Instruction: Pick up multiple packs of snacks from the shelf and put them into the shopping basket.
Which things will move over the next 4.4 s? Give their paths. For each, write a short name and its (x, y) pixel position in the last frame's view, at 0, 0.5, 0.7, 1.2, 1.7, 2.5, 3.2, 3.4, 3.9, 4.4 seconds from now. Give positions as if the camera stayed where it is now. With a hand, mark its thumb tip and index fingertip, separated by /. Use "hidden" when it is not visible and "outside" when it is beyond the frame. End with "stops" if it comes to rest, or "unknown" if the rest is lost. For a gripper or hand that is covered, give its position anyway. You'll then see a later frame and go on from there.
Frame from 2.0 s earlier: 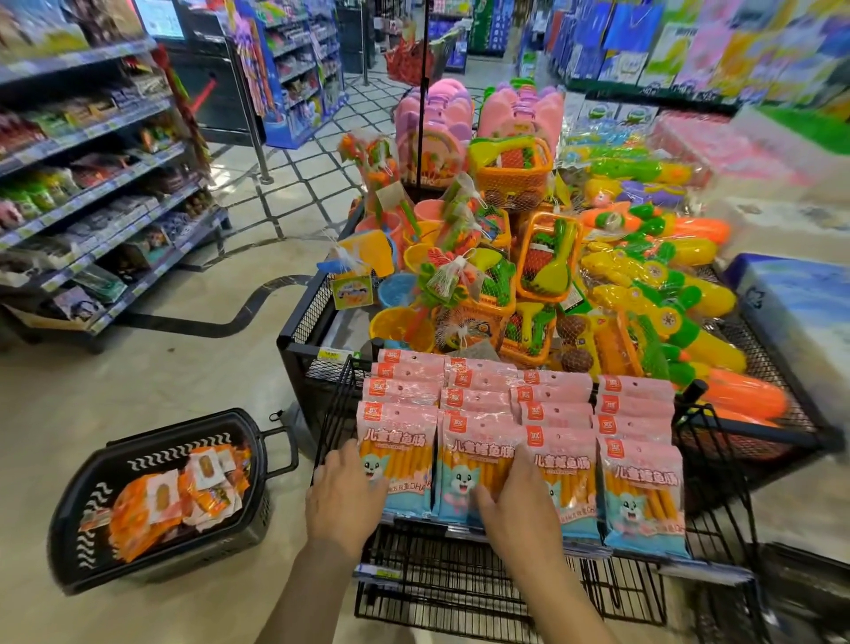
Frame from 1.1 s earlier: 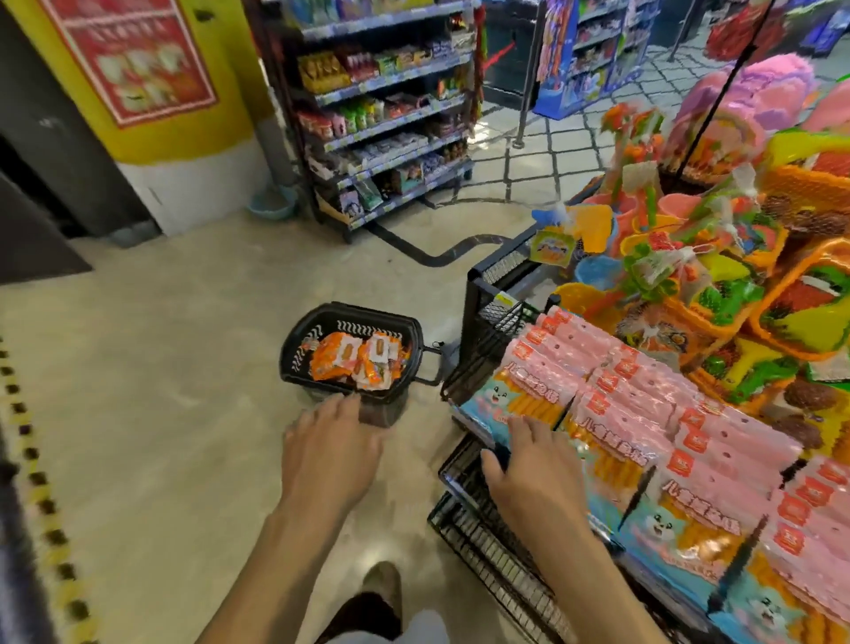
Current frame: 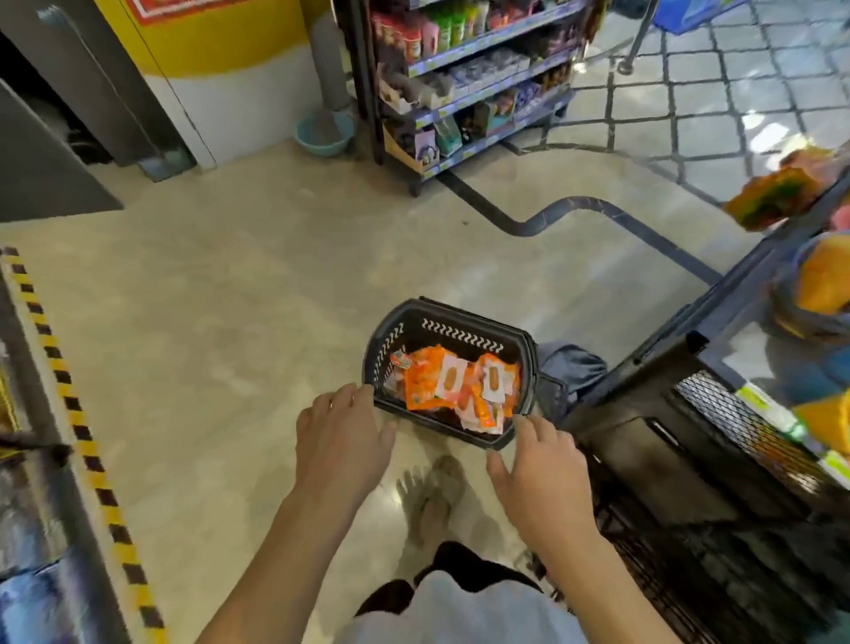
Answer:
orange net bag of sausage snacks: (434, 378) (434, 378) (434, 378) (434, 378) (437, 377) (427, 384) (424, 381) (424, 380) (420, 358) (401, 298)
orange sausage snack bundle with blue lettering: (490, 392) (490, 392) (490, 392) (490, 392) (482, 390) (479, 393) (483, 395) (487, 400) (491, 383) (502, 342)
left hand: (393, 413)/(368, 379) (418, 341)/(406, 323) (434, 348)/(421, 328) (454, 380)/(433, 345) (452, 380)/(434, 351) (443, 377)/(425, 356) (433, 364)/(423, 357) (430, 362)/(418, 357) (421, 336)/(408, 332) (396, 270)/(385, 274)
right hand: (486, 445)/(517, 415) (483, 343)/(503, 343) (479, 361)/(501, 365) (463, 387)/(500, 368) (473, 375)/(504, 372) (468, 377)/(501, 368) (485, 377)/(504, 380) (491, 380)/(508, 385) (498, 365)/(513, 366) (515, 321)/(535, 321)

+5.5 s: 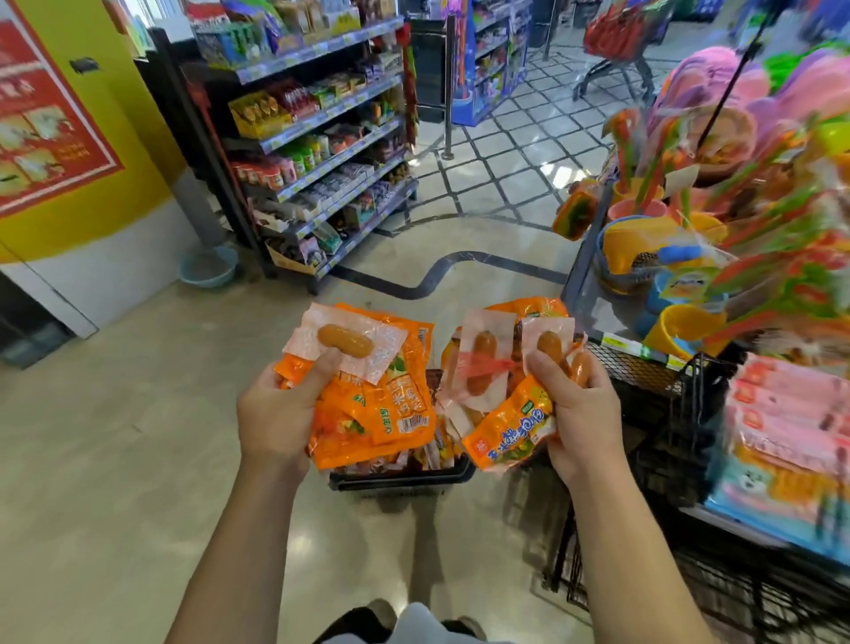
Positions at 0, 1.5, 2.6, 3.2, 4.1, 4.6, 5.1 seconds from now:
orange net bag of sausage snacks: (361, 385) outside (684, 536) (688, 537) (669, 525) stops
orange sausage snack bundle with blue lettering: (511, 382) outside (768, 568) (744, 560) (754, 559) stops
left hand: (335, 348)/(324, 354) outside (692, 520)/(664, 514) (720, 553)/(687, 513) outside/(722, 616) outside outside
right hand: (529, 358)/(542, 343) outside (800, 571)/(809, 565) (763, 565)/(811, 558) outside outside outside

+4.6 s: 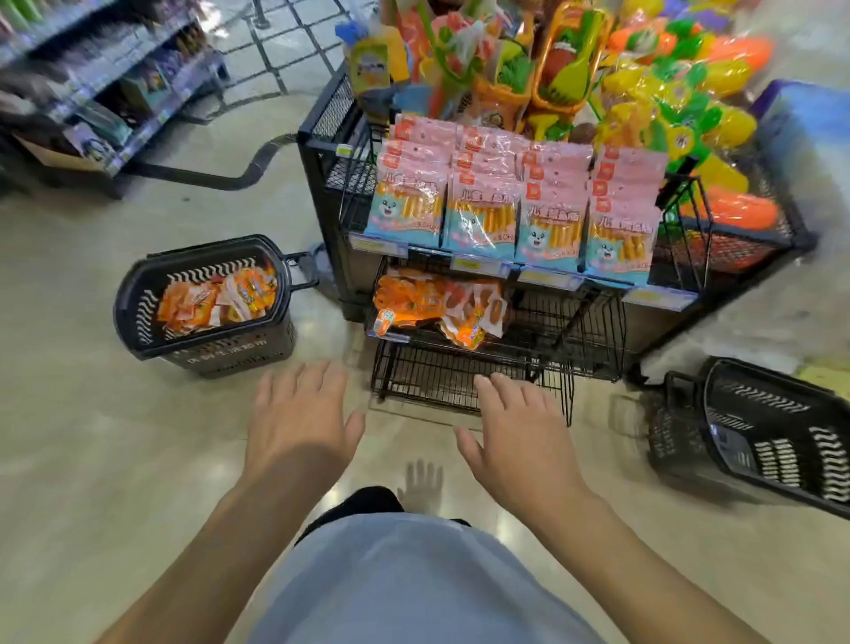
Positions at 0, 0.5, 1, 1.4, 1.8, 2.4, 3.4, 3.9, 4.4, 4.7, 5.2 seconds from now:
orange sausage snack bundle with barcode tag: (190, 303) (190, 303) (190, 303) (190, 303) (190, 303) (190, 303) (192, 304) (191, 309) (183, 302) (175, 296) (120, 232)
orange-yellow sausage snack bundle with white strip: (247, 295) (247, 295) (247, 295) (247, 295) (247, 295) (247, 295) (241, 299) (239, 298) (230, 291) (232, 283) (206, 233)
left hand: (357, 415)/(340, 375) (148, 424)/(116, 378) outside outside outside (113, 224)/(102, 211) (200, 301)/(183, 288) (196, 298)/(185, 298) (185, 293)/(180, 297) (173, 288)/(173, 293) (116, 222)/(115, 226)
right hand: (461, 434)/(486, 397) (282, 397)/(319, 345) (105, 385)/(153, 343) (56, 234)/(90, 201) (84, 195)/(113, 175) (152, 224)/(177, 213) (229, 297)/(256, 280) (223, 296)/(245, 288) (223, 284)/(232, 277) (227, 272)/(239, 271) (204, 215)/(222, 221)

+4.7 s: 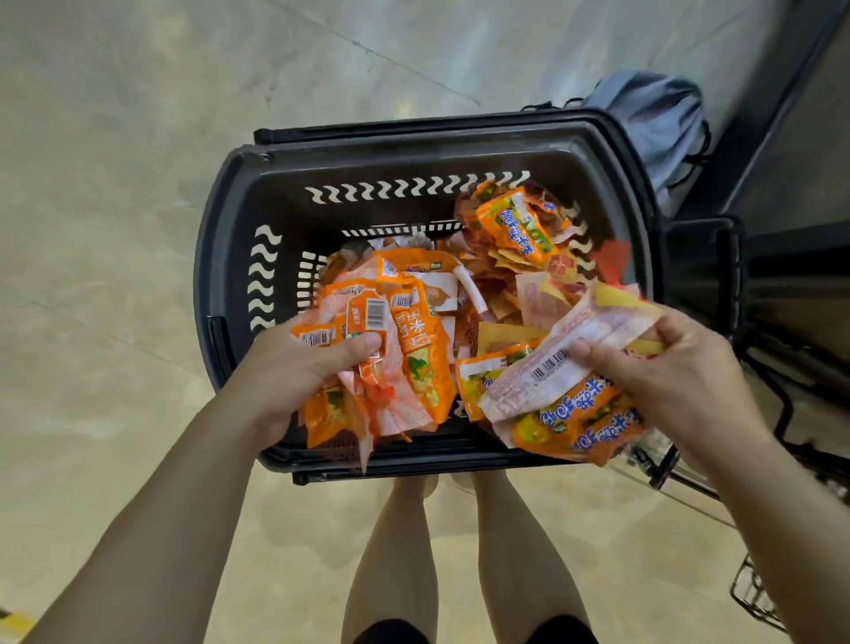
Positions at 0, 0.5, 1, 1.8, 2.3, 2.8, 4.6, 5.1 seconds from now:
orange sausage snack bundle with barcode tag: (377, 352) (267, 374) hidden hidden hidden hidden hidden outside
orange-yellow sausage snack bundle with white strip: (564, 372) (766, 413) hidden hidden hidden hidden outside outside
left hand: (378, 341)/(366, 323) (207, 322)/(186, 263) unknown
right hand: (573, 350)/(594, 328) outside unknown

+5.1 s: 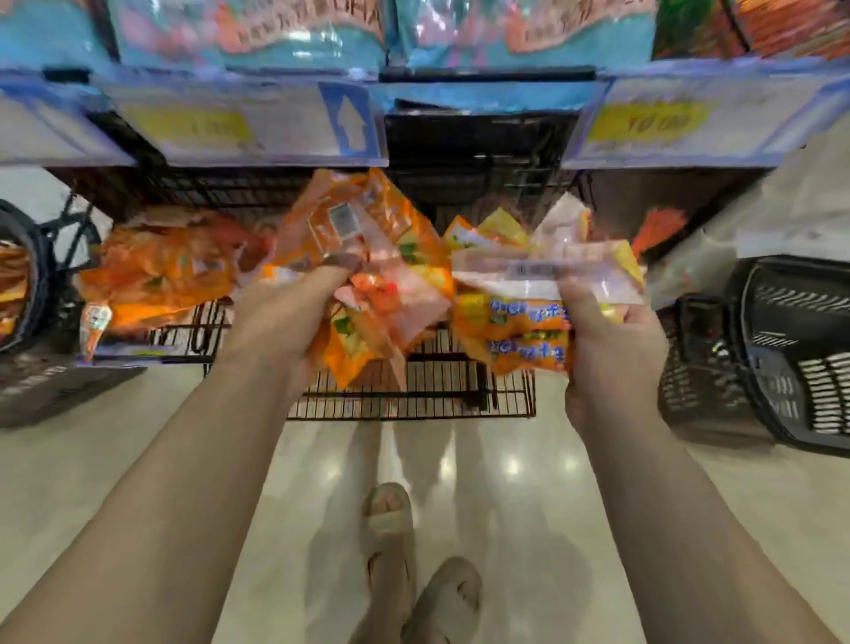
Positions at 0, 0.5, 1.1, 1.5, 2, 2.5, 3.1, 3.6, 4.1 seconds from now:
orange sausage snack bundle with barcode tag: (361, 272) (387, 269) (401, 269) (387, 270) (387, 270) (387, 270) (387, 270) hidden hidden
orange-yellow sausage snack bundle with white strip: (538, 289) (521, 270) (512, 266) (518, 281) (518, 281) (518, 281) (518, 281) hidden hidden
left hand: (363, 262)/(356, 265) (382, 232)/(328, 208) (445, 285)/(407, 217) (353, 433)/(327, 382) unknown
right hand: (555, 277)/(574, 277) (505, 271)/(604, 233) (478, 296)/(537, 235) (539, 487)/(581, 407) unknown

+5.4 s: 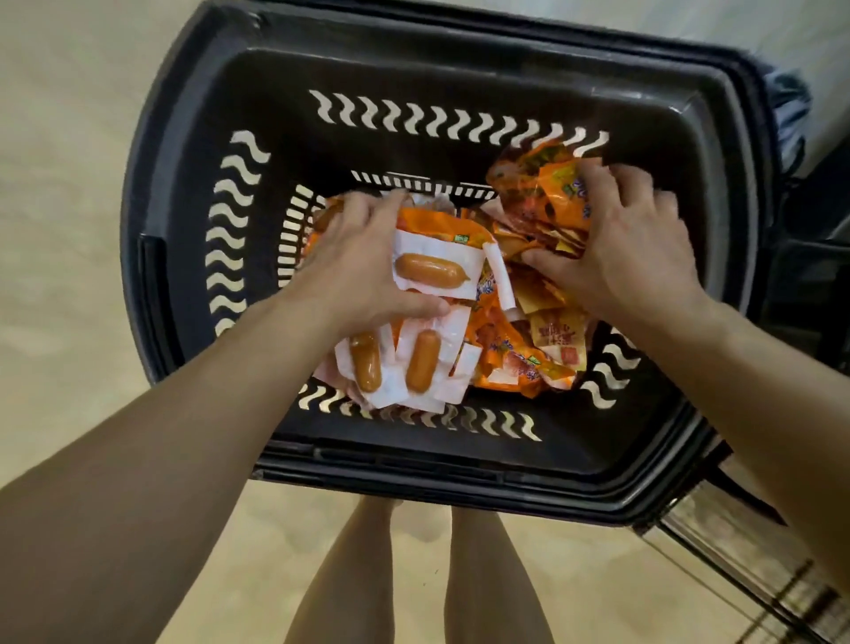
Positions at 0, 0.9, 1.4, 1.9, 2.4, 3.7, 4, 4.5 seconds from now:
sausage snack bundle with white wrappers: (405, 312) (398, 310) (395, 321) (332, 326) hidden hidden hidden hidden
orange sausage snack bundle with pale label backs: (551, 206) (582, 215) (619, 233) (743, 284) hidden hidden hidden hidden
left hand: (445, 307)/(401, 189) (414, 278)/(399, 221) (404, 296)/(394, 269) (292, 296)/(287, 266) unknown
right hand: (526, 252)/(591, 159) (589, 230)/(629, 164) (674, 253)/(675, 208) outside/(844, 322) unknown

